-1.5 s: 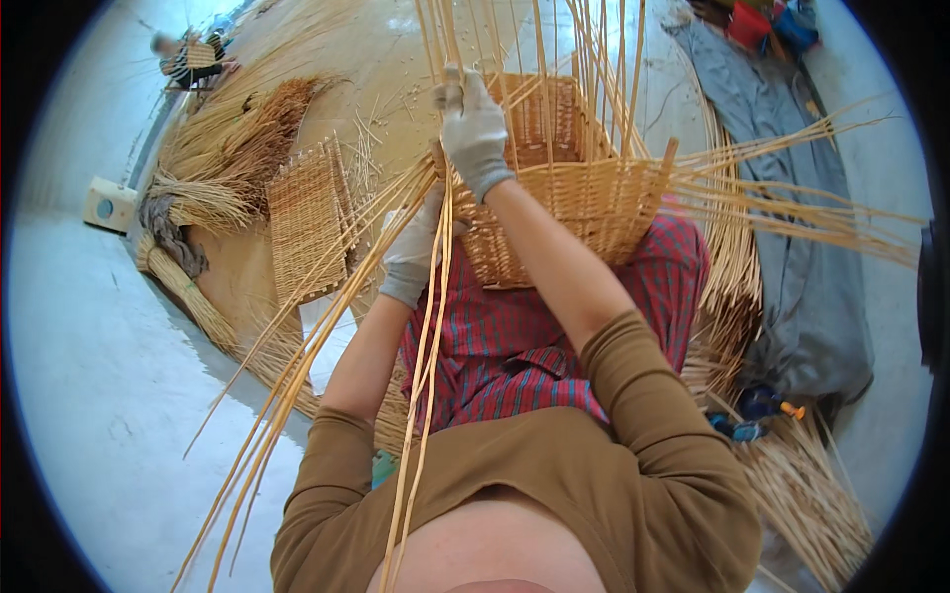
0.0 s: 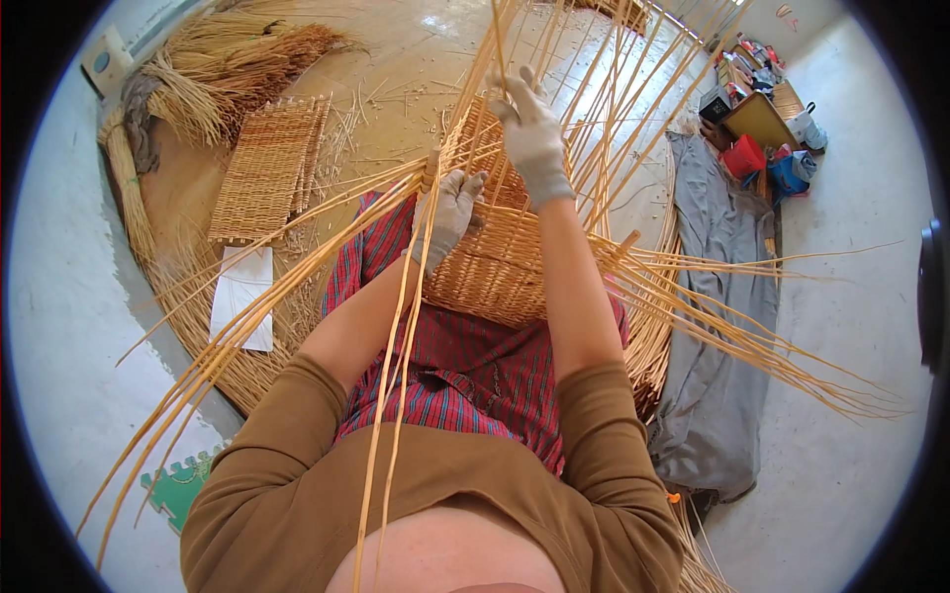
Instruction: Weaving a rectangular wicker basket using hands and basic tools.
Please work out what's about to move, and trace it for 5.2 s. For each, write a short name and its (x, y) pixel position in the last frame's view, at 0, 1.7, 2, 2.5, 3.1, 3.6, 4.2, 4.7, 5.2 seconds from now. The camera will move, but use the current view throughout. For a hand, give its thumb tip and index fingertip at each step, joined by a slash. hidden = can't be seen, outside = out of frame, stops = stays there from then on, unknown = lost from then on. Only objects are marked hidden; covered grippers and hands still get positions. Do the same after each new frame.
rectangular wicker basket: (505, 237) (493, 220) (508, 219) (491, 213) (483, 219) (494, 213) (491, 214) (493, 212) (493, 221)
left hand: (477, 181)/(476, 193) (540, 217)/(561, 204) (570, 163)/(569, 173) (651, 185)/(651, 161) (362, 225)/(376, 215) (394, 176)/(385, 136) (452, 218)/(425, 179) (456, 218)/(428, 188) (454, 198)/(428, 171)
right hand: (498, 109)/(489, 84) (576, 230)/(628, 206) (593, 238)/(624, 213) (590, 245)/(606, 229) (521, 247)/(520, 231) (409, 334)/(422, 326) (556, 231)/(559, 222) (557, 234)/(556, 225) (488, 99)/(487, 84)

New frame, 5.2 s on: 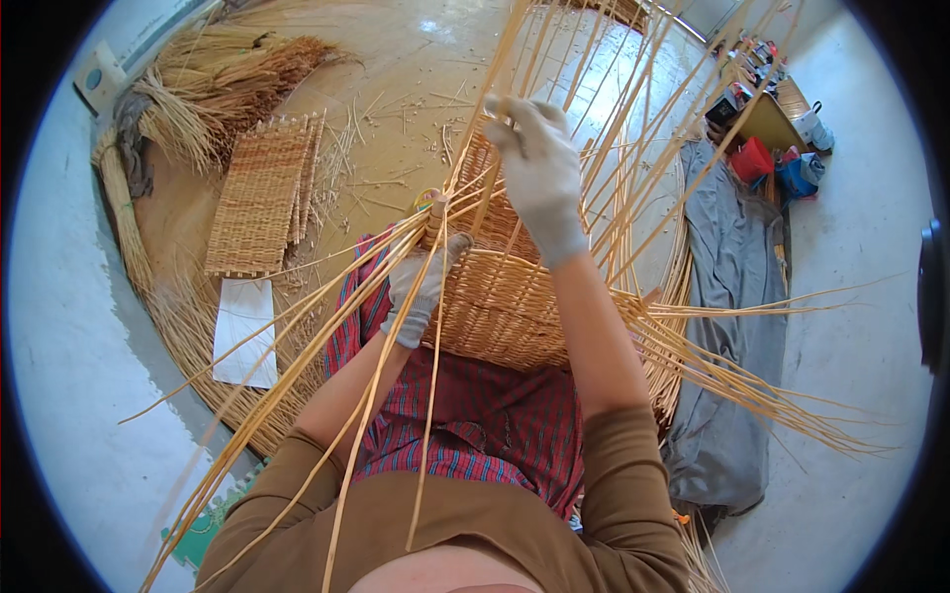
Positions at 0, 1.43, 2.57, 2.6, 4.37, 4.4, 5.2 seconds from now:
rectangular wicker basket: (512, 267) (513, 268) (514, 271) (529, 277) (521, 275) (515, 276) (520, 265)
left hand: (469, 243)/(440, 210) (535, 257)/(507, 265) (569, 261)/(560, 247) (549, 271)/(543, 254) (501, 229)/(497, 239) (493, 226)/(490, 237) (565, 294)/(597, 266)
right hand: (507, 137)/(507, 118) (593, 227)/(599, 211) (623, 316)/(617, 302) (607, 314)/(600, 300) (563, 169)/(582, 136) (567, 187)/(586, 154) (660, 304)/(681, 293)

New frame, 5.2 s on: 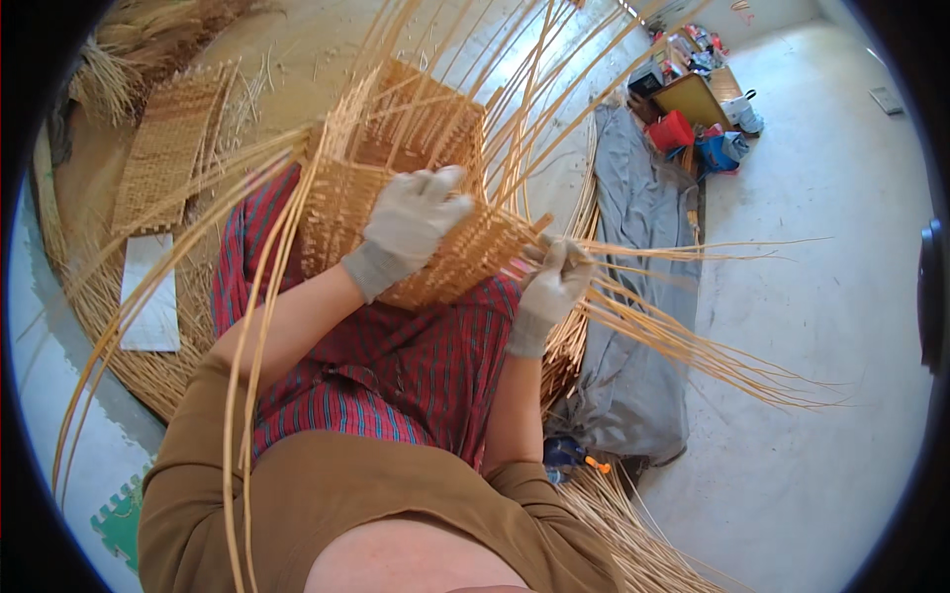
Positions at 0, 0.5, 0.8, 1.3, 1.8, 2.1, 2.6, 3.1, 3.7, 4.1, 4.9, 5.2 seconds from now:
left hand: (456, 220)/(489, 189) (390, 217)/(388, 194) (298, 216)/(293, 203) (338, 183)/(355, 131) (361, 176)/(349, 127) (362, 176)/(350, 127) (363, 178)/(353, 130) (361, 158)/(339, 121) (428, 161)/(413, 179) (445, 142)/(425, 125) (445, 221)/(458, 195) (311, 158)/(300, 156)
right hand: (562, 234)/(585, 224) (552, 223)/(567, 204) (298, 269)/(295, 240) (420, 254)/(418, 243) (362, 157)/(364, 140) (453, 177)/(458, 169) (444, 182)/(453, 169) (438, 203)/(457, 178) (463, 98)/(483, 47) (489, 207)/(492, 192) (511, 225)/(548, 190) (367, 253)/(362, 227)

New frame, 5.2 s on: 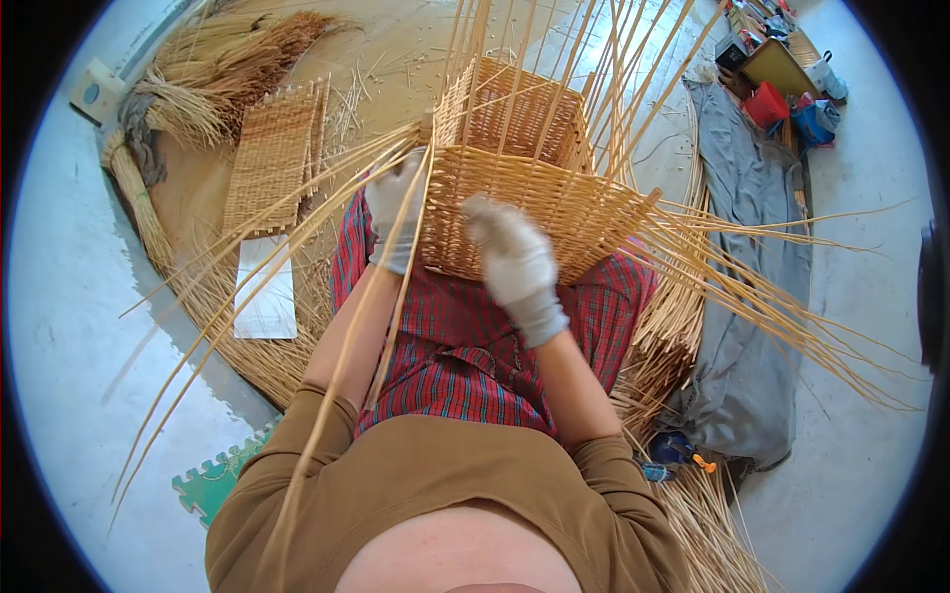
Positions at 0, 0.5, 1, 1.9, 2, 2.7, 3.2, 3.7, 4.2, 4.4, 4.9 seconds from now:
rectangular wicker basket: (517, 178) (523, 182) (515, 179) (518, 176) (519, 175) (519, 178) (542, 181) (524, 174) (509, 178) (508, 173) (505, 171)
left hand: (426, 155)/(416, 154) (448, 210)/(444, 173) (424, 201)/(437, 172) (503, 193)/(513, 141) (537, 205)/(556, 153) (605, 231)/(630, 190) (594, 162)/(596, 167) (451, 179)/(453, 176) (448, 191)/(420, 132) (478, 179)/(455, 110) (472, 138)/(454, 111)
right hand: (488, 235)/(482, 211) (403, 255)/(403, 210) (416, 261)/(395, 239) (598, 156)/(626, 126) (608, 149)/(634, 120) (726, 199)/(732, 182) (648, 201)/(682, 174) (660, 184)/(675, 176) (477, 227)/(475, 204) (566, 186)/(560, 182) (578, 176)/(603, 148)

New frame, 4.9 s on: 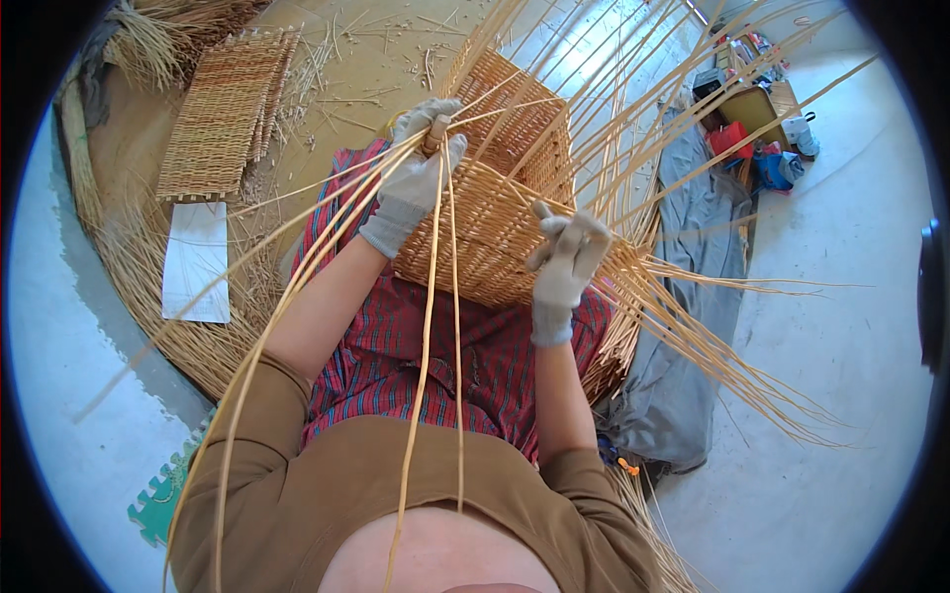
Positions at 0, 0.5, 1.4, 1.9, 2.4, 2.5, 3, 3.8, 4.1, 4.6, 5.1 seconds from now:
rectangular wicker basket: (493, 185) (509, 196) (513, 197) (510, 206) (506, 198) (512, 195) (506, 206) (507, 187) (511, 193) (516, 197) (498, 189)
left hand: (464, 140)/(450, 106) (501, 226)/(526, 174) (495, 240)/(512, 206) (401, 186)/(407, 141) (417, 182)/(412, 139) (416, 182)/(411, 147) (475, 211)/(494, 151) (583, 260)/(618, 222) (534, 248)/(555, 229) (414, 151)/(444, 112) (439, 164)/(457, 140)
right hand: (575, 212)/(606, 188) (587, 143)/(618, 110) (584, 242)/(589, 207) (481, 74)/(535, 76) (548, 157)/(541, 137) (564, 172)/(544, 158) (566, 108)/(606, 68) (670, 240)/(694, 235) (632, 251)/(642, 242) (366, 253)/(372, 238) (549, 192)/(553, 177)

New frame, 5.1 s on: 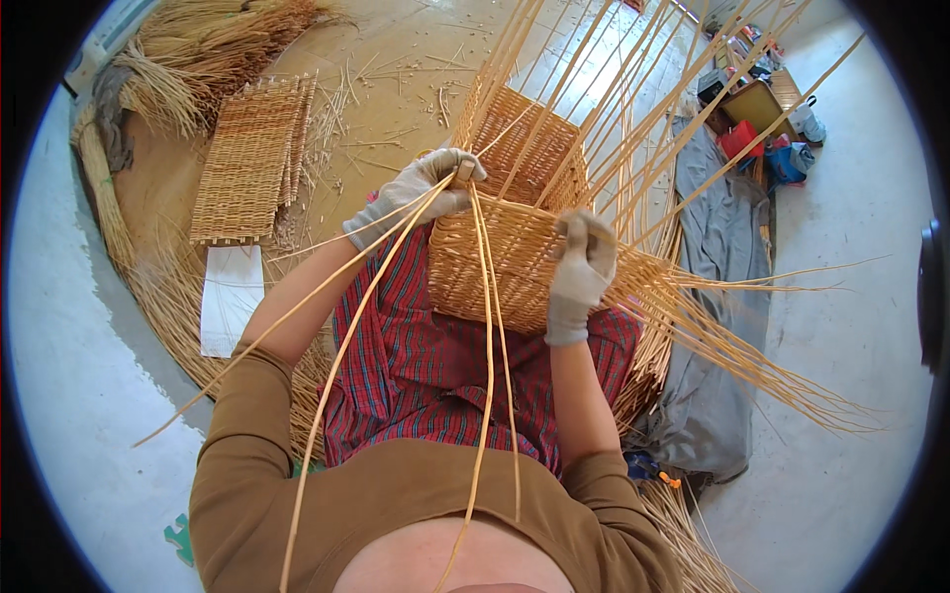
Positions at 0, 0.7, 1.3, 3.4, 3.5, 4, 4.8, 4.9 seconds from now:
rectangular wicker basket: (522, 219) (526, 218) (536, 223) (536, 230) (532, 225) (537, 225) (539, 243) (533, 240)
left hand: (465, 200)/(479, 176) (513, 247)/(526, 213) (584, 272)/(617, 223) (482, 244)/(504, 182) (483, 235)/(505, 175) (557, 252)/(589, 208) (509, 241)/(498, 204) (455, 221)/(432, 180)
right hand: (570, 218)/(572, 203) (607, 235)/(612, 223) (679, 205)/(701, 177) (566, 148)/(586, 119) (597, 146)/(643, 121) (673, 214)/(709, 202) (618, 274)/(630, 251) (471, 269)/(476, 239)

